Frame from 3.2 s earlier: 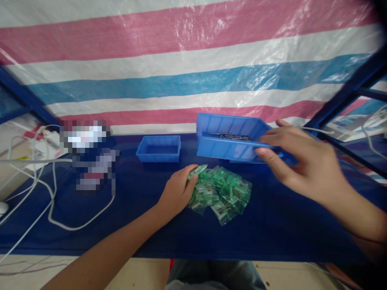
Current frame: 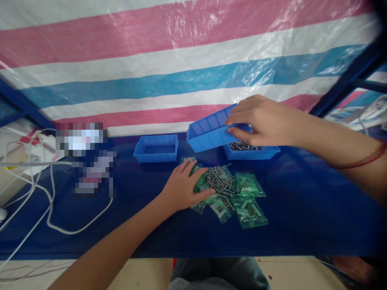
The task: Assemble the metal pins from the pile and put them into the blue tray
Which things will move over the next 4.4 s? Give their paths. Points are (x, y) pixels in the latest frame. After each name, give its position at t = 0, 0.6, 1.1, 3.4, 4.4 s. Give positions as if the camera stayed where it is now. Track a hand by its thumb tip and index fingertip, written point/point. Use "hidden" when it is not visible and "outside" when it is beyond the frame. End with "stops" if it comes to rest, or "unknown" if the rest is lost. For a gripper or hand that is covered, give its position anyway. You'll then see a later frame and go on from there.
blue plastic tray: (253, 150) (253, 150) (253, 150) (257, 142) (211, 160)
pile of green plastic packets: (227, 197) (227, 197) (227, 197) (222, 190) (221, 200)
large batch of metal pins: (244, 147) (244, 147) (244, 147) (255, 144) (205, 167)
left hand: (214, 194)/(207, 170) (211, 191)/(206, 170) (169, 156)/(172, 151) (208, 203)/(201, 173) (208, 204)/(195, 165)

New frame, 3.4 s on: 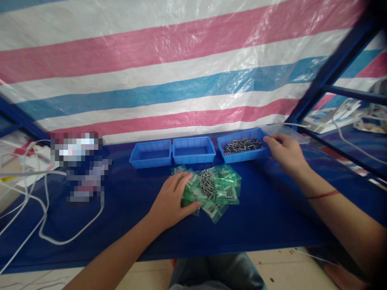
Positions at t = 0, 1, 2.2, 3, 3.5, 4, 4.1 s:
blue plastic tray: (243, 145) (197, 164) (201, 162) (208, 160) (211, 160) stops
pile of green plastic packets: (210, 192) (206, 199) stops
large batch of metal pins: (242, 147) (194, 170) (191, 175) (195, 175) (200, 177) stops
left hand: (199, 205)/(192, 176) (198, 205)/(185, 169) (188, 191)/(194, 180) (195, 196)/(194, 184) (203, 196)/(205, 178) (204, 194)/(206, 176) (210, 203)/(213, 183)
right hand: (267, 138)/(267, 144) (200, 144)/(206, 146) (201, 143)/(206, 143) (208, 140)/(212, 141) stops

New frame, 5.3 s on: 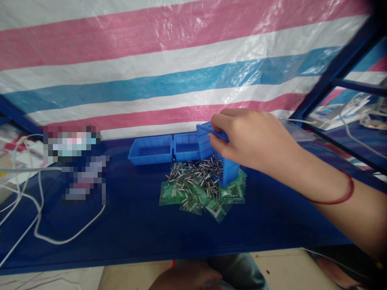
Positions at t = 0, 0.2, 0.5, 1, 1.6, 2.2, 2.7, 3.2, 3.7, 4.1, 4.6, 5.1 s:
blue plastic tray: (218, 153) (218, 154) (216, 153) (217, 152) (228, 139) (249, 117) (239, 137) (236, 139) (237, 140) (239, 138) stops
pile of green plastic packets: (204, 196) (204, 196) (204, 196) (204, 196) (204, 196) (204, 196) (204, 196) (204, 196) (204, 196) (212, 186) (208, 191) (209, 189)
left hand: outside (222, 262)/(236, 243) (215, 200)/(216, 176) (216, 197)/(219, 177) (214, 195)/(213, 174) (211, 189)/(210, 174) (185, 164)/(185, 151) (169, 156)/(170, 151) (170, 158)/(171, 150) (200, 209)/(200, 172) (202, 194)/(201, 179) (187, 174)/(196, 168)
right hand: (214, 135)/(217, 136) (213, 134)/(215, 135) (214, 134)/(214, 135) (212, 134)/(211, 134) (230, 120)/(232, 122) (278, 95)/(279, 97) (261, 132)/(263, 138) (258, 135)/(260, 140) (261, 133)/(264, 135) (222, 172)/(218, 161) (206, 184)/(199, 171) (215, 165)/(207, 162)

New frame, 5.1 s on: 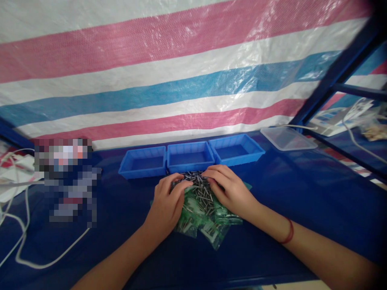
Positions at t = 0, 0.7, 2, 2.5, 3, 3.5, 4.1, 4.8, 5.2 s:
large batch of metal pins: (197, 187) (190, 181) (192, 188) stops
single metal pin: hidden hidden hidden (137, 203) (138, 212) (139, 219) (139, 219) (143, 200) hidden
left hand: (181, 192)/(191, 185) (199, 218)/(199, 191) (143, 185)/(162, 168) (137, 213)/(141, 191) (139, 225)/(144, 210) (136, 240)/(145, 230) (136, 245)/(145, 232) (141, 214)/(141, 205) (224, 185)/(228, 187)
right hand: (211, 181)/(202, 177) (197, 215)/(192, 187) (127, 280)/(123, 252) (143, 252)/(144, 243) (158, 253)/(159, 251) (176, 240)/(178, 242) (224, 170)/(219, 170) (239, 159)/(235, 162) (237, 166)/(235, 170)

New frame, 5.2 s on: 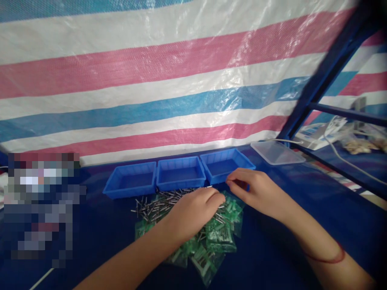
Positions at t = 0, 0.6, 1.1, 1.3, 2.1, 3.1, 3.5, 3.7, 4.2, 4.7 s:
small green packet of parts: (234, 213) (230, 206) (229, 193) (221, 192) (183, 190) (159, 166) (142, 184) stops
small green packet of parts: hidden hidden (230, 226) (230, 226) (230, 226) (230, 226) (230, 226) (230, 226) (228, 220) (208, 199)
left hand: (217, 206)/(221, 207) (212, 246)/(211, 215) (223, 262)/(216, 221) (204, 217)/(200, 196) (175, 198)/(178, 198) (147, 176)/(150, 172) (139, 175)/(141, 170) (146, 180)/(151, 178) (178, 204)/(183, 206) (196, 215)/(195, 203)
right hand: (229, 183)/(228, 188) (233, 213)/(218, 194) (235, 187)/(233, 182) (234, 188)/(234, 184) (199, 187)/(201, 193) (206, 175)/(204, 176) (218, 206)/(230, 211) (234, 210)/(241, 209) (228, 210)/(237, 212) (223, 190)/(219, 186)

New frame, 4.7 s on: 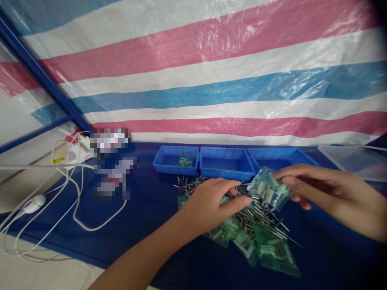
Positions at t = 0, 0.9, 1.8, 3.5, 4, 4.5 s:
small green packet of parts: (269, 189) (250, 181) (246, 183) (176, 161) stops
small green packet of parts: (277, 257) (277, 257) (277, 257) hidden (278, 238) (267, 218)
left hand: (248, 201)/(244, 190) (235, 188)/(238, 196) (230, 182)/(233, 179) (279, 286)/(268, 261) (276, 260)/(266, 242) (267, 230)/(256, 200)
right hand: (285, 184)/(275, 180) (265, 183)/(261, 178) (262, 182)/(256, 177) unknown

